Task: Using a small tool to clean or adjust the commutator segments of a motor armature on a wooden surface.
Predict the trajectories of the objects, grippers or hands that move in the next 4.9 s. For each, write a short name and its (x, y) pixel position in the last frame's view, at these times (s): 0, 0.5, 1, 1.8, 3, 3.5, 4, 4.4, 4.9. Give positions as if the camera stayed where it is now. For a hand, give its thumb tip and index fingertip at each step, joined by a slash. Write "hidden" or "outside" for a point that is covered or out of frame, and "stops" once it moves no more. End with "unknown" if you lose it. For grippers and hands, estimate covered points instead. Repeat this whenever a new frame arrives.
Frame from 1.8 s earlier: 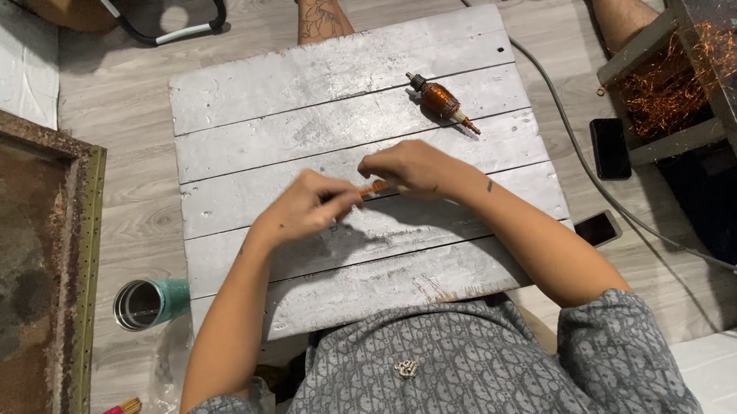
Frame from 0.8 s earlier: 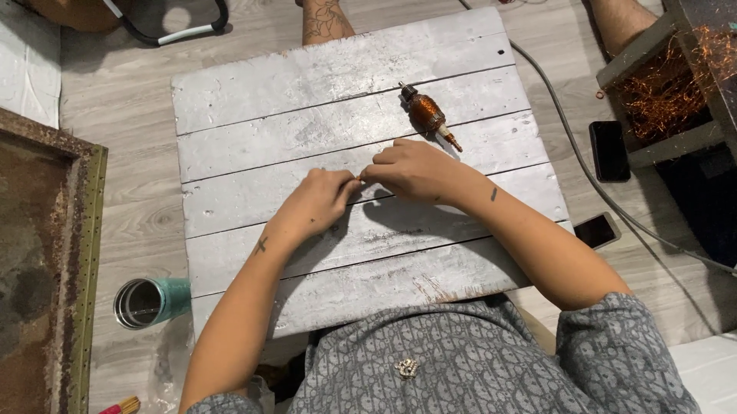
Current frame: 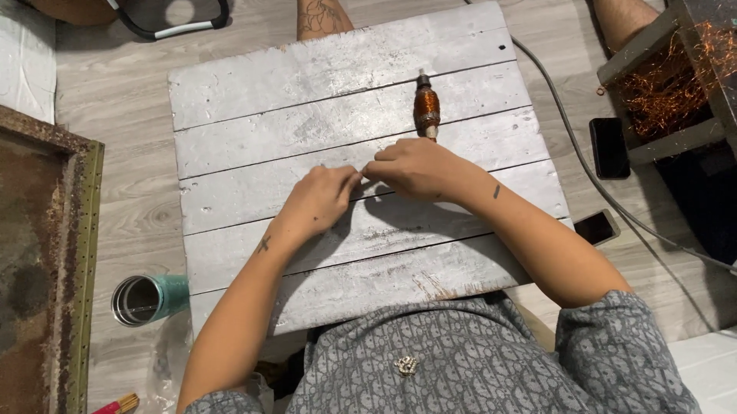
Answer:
copper-wound motor armature: (427, 108) (427, 108) (427, 108) (427, 108) (454, 131) (449, 133) (444, 135) (449, 128) (474, 100)
thin copper-wrapped metal tool: (355, 177) (381, 195) (375, 182) (380, 217) (347, 151) (325, 136) (316, 129) (313, 138) (301, 139)
left hand: (355, 175)/(353, 194) (375, 194)/(374, 210) (371, 182)/(372, 199) (378, 216)/(374, 230) (348, 152)/(340, 179) (322, 136)/(326, 169) (314, 131)/(318, 168) (313, 137)/(312, 169) (305, 138)/(291, 163)
right hand: (377, 168)/(375, 174) (391, 156)/(380, 154) (390, 161)/(372, 157) (390, 164)/(376, 166) (442, 149)/(434, 121) (461, 145)/(429, 127) (459, 147)/(429, 130) (454, 145)/(437, 127) (473, 117)/(456, 99)

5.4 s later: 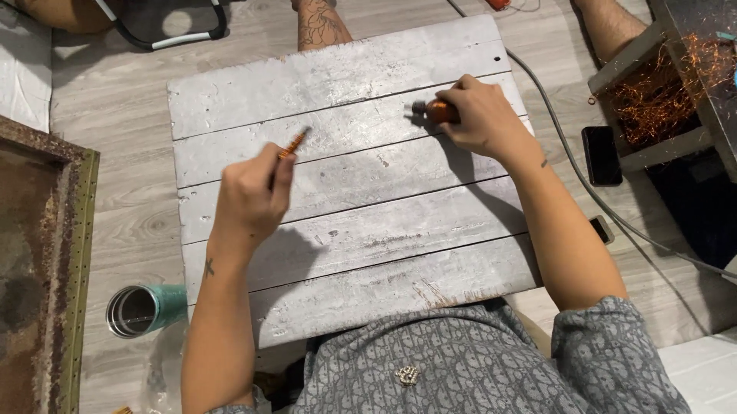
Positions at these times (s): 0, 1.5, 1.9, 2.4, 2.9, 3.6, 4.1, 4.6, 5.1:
thin copper-wrapped metal tool: (288, 151) (315, 177) (325, 170) (362, 206) (343, 177) (339, 172) (346, 190) (358, 207) (363, 202)
left hand: (291, 154)/(287, 173) (321, 182)/(313, 196) (328, 173)/(315, 189) (359, 206)/(345, 226) (337, 185)/(345, 187) (334, 179)/(343, 194) (340, 191)/(344, 210) (352, 206)/(348, 231) (352, 205)/(359, 227)
right hand: (446, 126)/(438, 100) (440, 127)/(441, 69) (414, 237)/(375, 183) (375, 201)/(360, 207) (378, 197)/(363, 197) (369, 195)/(354, 188) (369, 186)/(356, 189) (372, 170)/(369, 176) (387, 171)/(373, 172)

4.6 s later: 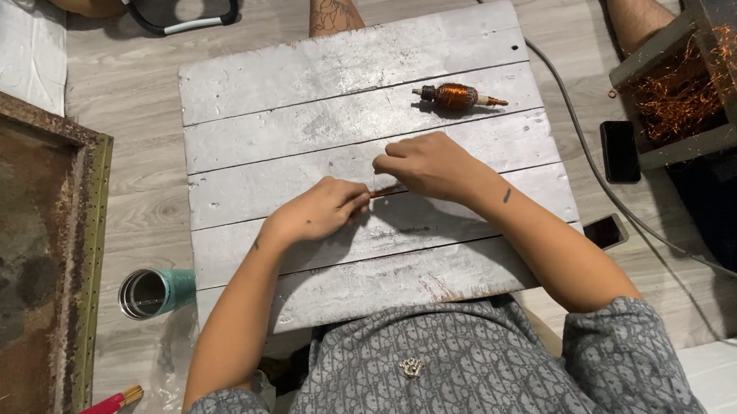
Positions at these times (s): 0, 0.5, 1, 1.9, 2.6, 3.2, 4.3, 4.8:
thin copper-wrapped metal tool: (371, 195) (375, 191) (361, 168) (363, 182) (362, 173) (358, 154) (353, 159) (297, 119)
left hand: (364, 195)/(359, 219) (364, 193)/(370, 216) (351, 172)/(356, 194) (358, 181)/(362, 202) (356, 172)/(356, 196) (349, 160)/(357, 178) (344, 162)/(345, 186) (298, 124)/(312, 161)
right hand: (386, 158)/(383, 165) (402, 159)/(387, 160) (401, 168)/(386, 171) (384, 172)/(381, 179) (387, 174)/(379, 178) (397, 167)/(379, 172) (368, 172)/(375, 173) (381, 149)/(379, 151)

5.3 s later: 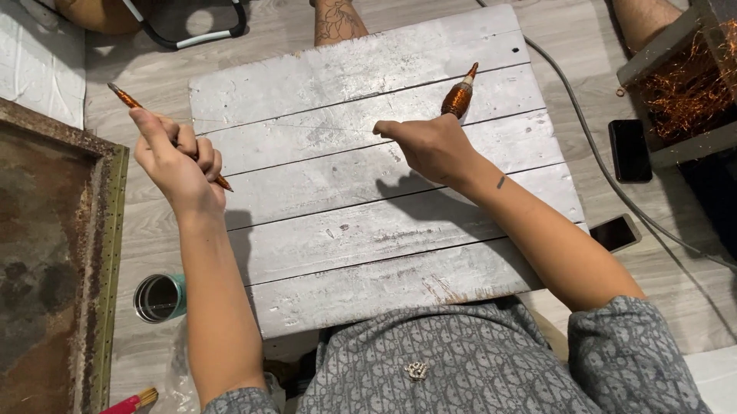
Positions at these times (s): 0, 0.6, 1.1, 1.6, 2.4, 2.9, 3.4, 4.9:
thin copper-wrapped metal tool: (155, 123) (344, 149) (349, 153) (352, 153) (358, 176) (373, 201) (372, 212) (372, 183)
left hand: (125, 117)/(167, 142) (351, 153)/(341, 180) (352, 152)/(343, 191) (349, 155)/(338, 196) (354, 182)/(351, 205) (367, 208)/(363, 228) (369, 212)/(359, 239) (363, 184)/(372, 210)
right hand: (397, 134)/(378, 129) (364, 159)/(379, 98) (371, 173)/(374, 171) (381, 158)/(375, 171) (385, 174)/(369, 177) (389, 165)/(373, 168) stops

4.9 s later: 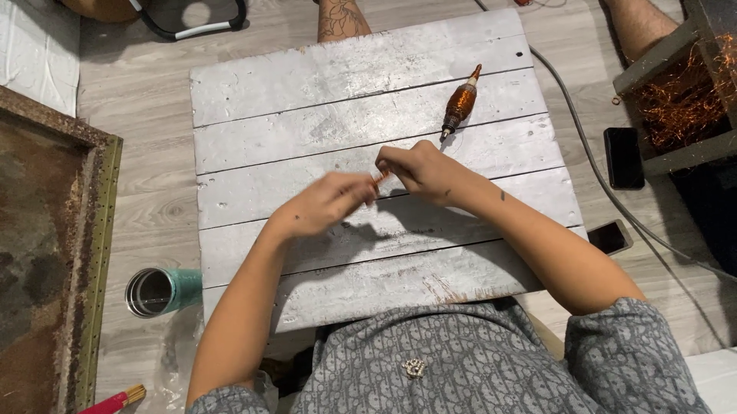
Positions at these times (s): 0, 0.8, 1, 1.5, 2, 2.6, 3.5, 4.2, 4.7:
copper-wound motor armature: (461, 103) (461, 103) (461, 103) (461, 103) (461, 103) (461, 103) (461, 103) (454, 107) (445, 116)
thin copper-wrapped metal tool: (377, 179) (384, 202) (359, 164) (379, 181) (359, 153) (366, 171) (367, 144) (354, 143) (331, 122)
left hand: (368, 179)/(376, 206) (379, 204)/(367, 231) (357, 168)/(357, 189) (373, 181)/(359, 212) (357, 152)/(346, 186) (364, 170)/(351, 200) (370, 146)/(351, 182) (366, 141)/(345, 176) (339, 121)/(325, 165)
right hand: (389, 160)/(374, 161) (394, 151)/(374, 153) (389, 163)/(377, 169) (394, 161)/(371, 153) (388, 165)/(370, 162) (389, 165)/(381, 170) (385, 162)/(388, 164) (468, 115)/(444, 91) (457, 130)/(437, 104)

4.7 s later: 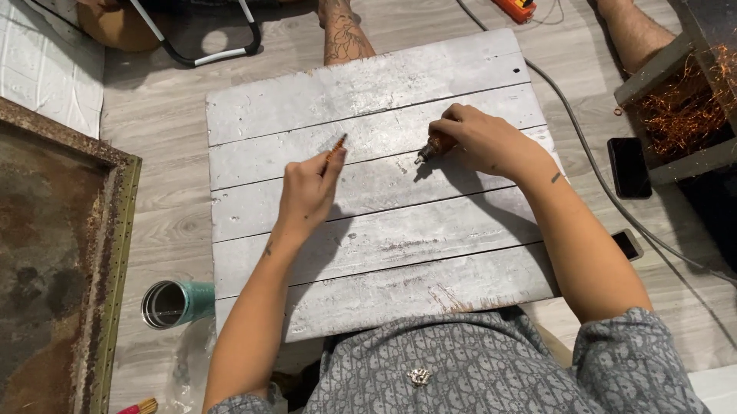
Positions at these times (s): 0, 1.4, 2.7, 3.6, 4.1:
copper-wound motor armature: (441, 141) (440, 132) (464, 106) (465, 125) (465, 125)
thin copper-wrapped metal tool: (335, 148) (290, 142) (302, 144) (332, 157) (358, 180)
left hand: (342, 147)/(329, 188) (299, 134)/(294, 179) (311, 144)/(300, 187) (345, 159)/(328, 188) (369, 180)/(345, 198)
right hand: (454, 154)/(434, 131) (446, 141)/(435, 113) (457, 119)/(469, 98) (422, 150)/(420, 162) (377, 190)/(378, 189)

